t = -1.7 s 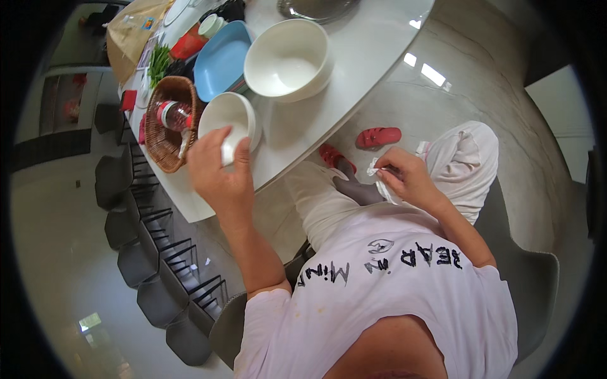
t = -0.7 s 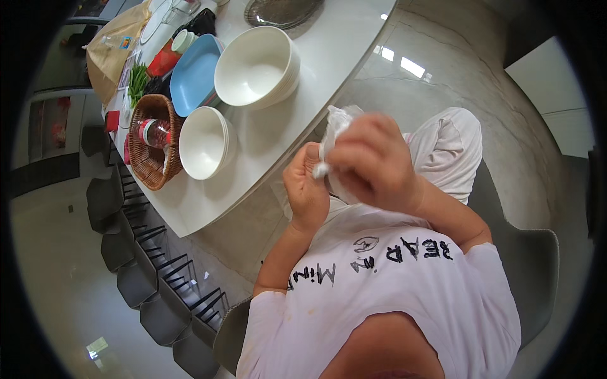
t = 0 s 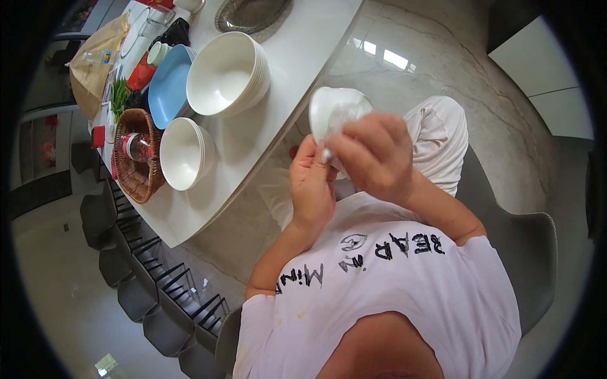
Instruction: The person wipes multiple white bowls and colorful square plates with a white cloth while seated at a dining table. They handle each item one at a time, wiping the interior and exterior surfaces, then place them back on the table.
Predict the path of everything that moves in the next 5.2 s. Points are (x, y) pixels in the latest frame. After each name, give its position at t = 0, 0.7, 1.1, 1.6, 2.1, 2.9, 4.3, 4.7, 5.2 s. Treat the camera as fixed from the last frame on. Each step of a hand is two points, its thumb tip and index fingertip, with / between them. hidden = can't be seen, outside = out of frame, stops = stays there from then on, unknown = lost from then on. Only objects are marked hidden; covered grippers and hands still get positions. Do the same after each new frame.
white cloth: (340, 123) (374, 139) (359, 162) (354, 156) (353, 137) (383, 130) (358, 139) stops
white bowl: (339, 118) (308, 120) (220, 75) (220, 75) (220, 75) (220, 75) hidden hidden hidden
white bowl: (183, 153) (183, 153) (183, 153) (180, 152) (161, 191) (322, 133) (219, 73) stops
left hand: (314, 146)/(329, 131) (268, 178)/(273, 154) (235, 108)/(208, 93) (200, 165)/(199, 166) (173, 240)/(172, 219) (271, 144)/(291, 133) (231, 106)/(200, 86) (206, 165)/(202, 164) (198, 166)/(194, 160)
right hand: (341, 149)/(339, 139) (377, 134)/(371, 129) (365, 150)/(356, 144) (359, 147)/(351, 140) (362, 140)/(356, 129) (375, 150)/(374, 139) (366, 138)/(358, 133) (358, 140)/(349, 134) (361, 140)/(354, 132)

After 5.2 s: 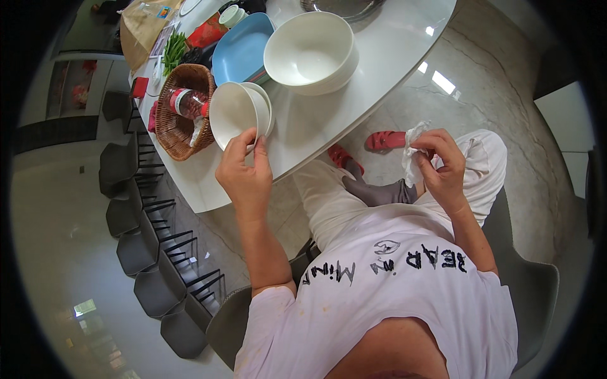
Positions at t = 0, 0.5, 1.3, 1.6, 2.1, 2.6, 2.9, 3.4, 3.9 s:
white cloth: (414, 152) (420, 188) (407, 152) (423, 157) (447, 141) (406, 166) (398, 167) (376, 185) (407, 167)
white bowl: (236, 117) (346, 141) (395, 129) (392, 130) (406, 139) (309, 50) stops
white bowl: (263, 109) (263, 109) (263, 109) (263, 109) (263, 109) (263, 109) (243, 121) (377, 150) (393, 132)
left hand: (256, 135)/(253, 128) (346, 196)/(351, 189) (371, 148)/(375, 125) (361, 145)/(365, 121) (362, 178)/(365, 146) (309, 96)/(276, 73) (263, 146)/(257, 139) (368, 191)/(367, 183) (359, 140)/(375, 132)
right hand: (419, 153)/(417, 145) (406, 197)/(403, 200) (414, 160)/(417, 151) (423, 164)/(425, 158) (431, 130)/(429, 118) (414, 159)/(412, 151) (406, 158)/(402, 150) (391, 190)/(379, 188) (400, 186)/(392, 180)

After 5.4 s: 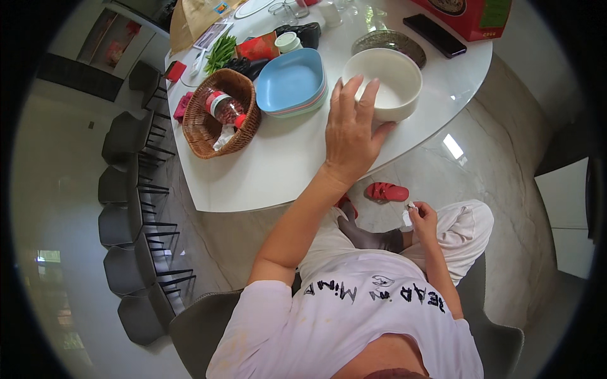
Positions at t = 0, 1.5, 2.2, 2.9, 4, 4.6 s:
white cloth: (409, 214) (395, 209) (395, 218) stops
blue square plate: (290, 81) (375, 177) (418, 203) (282, 161) stops
pink square plate: hidden (290, 85) (290, 85) (290, 85) (291, 86) (380, 185)
left hand: (393, 125)/(376, 83) (337, 189)/(347, 183) (362, 187)/(375, 182) (292, 206)/(292, 194) (300, 110)/(301, 107) (324, 209)/(327, 193)
right hand: (409, 209)/(409, 207) (397, 219)/(392, 217) (408, 198)/(398, 187) (394, 220)/(392, 216) (397, 218)/(395, 213) (383, 248)/(383, 248)

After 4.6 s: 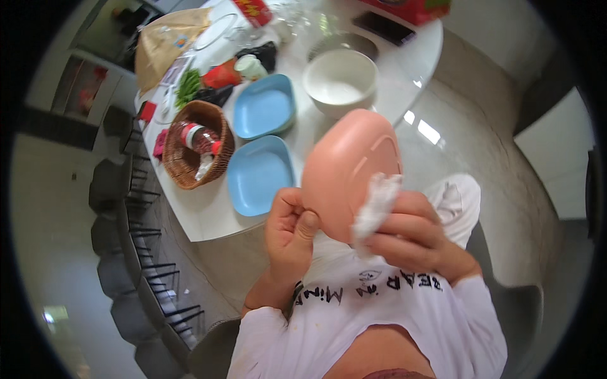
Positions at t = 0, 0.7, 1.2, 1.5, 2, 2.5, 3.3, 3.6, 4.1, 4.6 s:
white cloth: (376, 208) (404, 167) (384, 194) (383, 199) (386, 201) (385, 197) (316, 192) (362, 188) (374, 178) (383, 181)
pink square plate: (351, 175) (375, 183) (249, 165) (258, 171) (270, 173) stops
blue square plate: (264, 105) (264, 105) (264, 105) (264, 105) (263, 102) (263, 98) (347, 171) (340, 168) (366, 185) (236, 175)
left hand: (307, 210)/(308, 196) (331, 213)/(332, 197) (263, 212)/(265, 207) (271, 211)/(272, 201) (284, 127)/(278, 125) (272, 123)/(268, 118) (312, 230)/(299, 207) (310, 219)/(303, 200) (355, 224)/(353, 214) (269, 227)/(257, 221)
right hand: (372, 236)/(370, 235) (393, 170)/(405, 156) (385, 195)/(385, 190) (385, 199)/(384, 195) (388, 204)/(388, 198) (387, 198)/(387, 193) (355, 213)/(346, 206) (374, 206)/(371, 198) (390, 203)/(385, 190) (395, 186)/(389, 181)

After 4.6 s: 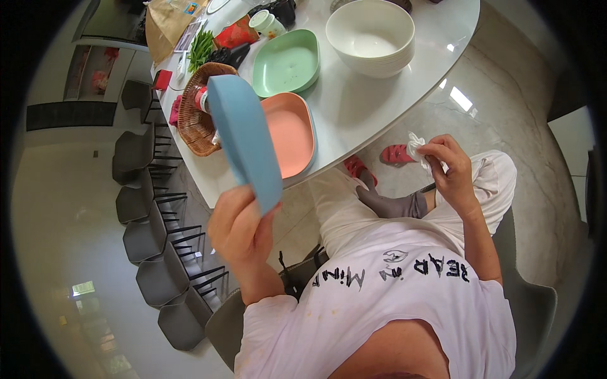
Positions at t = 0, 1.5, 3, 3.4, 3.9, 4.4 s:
white cloth: (417, 150) (418, 156) hidden hidden (399, 175) (395, 182)
blue square plate: (245, 142) (276, 139) (276, 139) (276, 139) (276, 139) hidden
green square plate: (285, 63) (288, 50) (425, 180) (447, 196) (250, 131) (266, 136)
left hand: (285, 201)/(270, 195) (301, 72)/(291, 65) (352, 193)/(373, 177) (394, 213)/(406, 204) (283, 186)/(279, 177) (309, 169)/(301, 158)
right hand: (429, 156)/(423, 150) (432, 165)/(428, 159) (444, 153)/(436, 147) (427, 195)/(418, 187) (414, 176)/(408, 173) (410, 181)/(405, 178)

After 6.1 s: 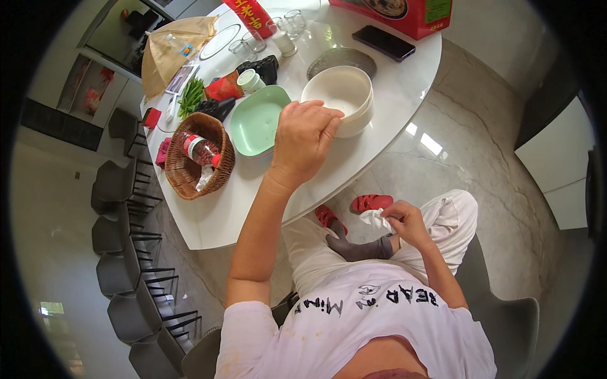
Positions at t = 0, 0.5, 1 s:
white cloth: (376, 219) (360, 93) (336, 108)
left hand: (338, 124)/(337, 113) (315, 186)/(306, 171) (327, 199)/(315, 182)
right hand: (389, 219)/(385, 214) (380, 98)/(372, 89) (381, 50)/(391, 28)

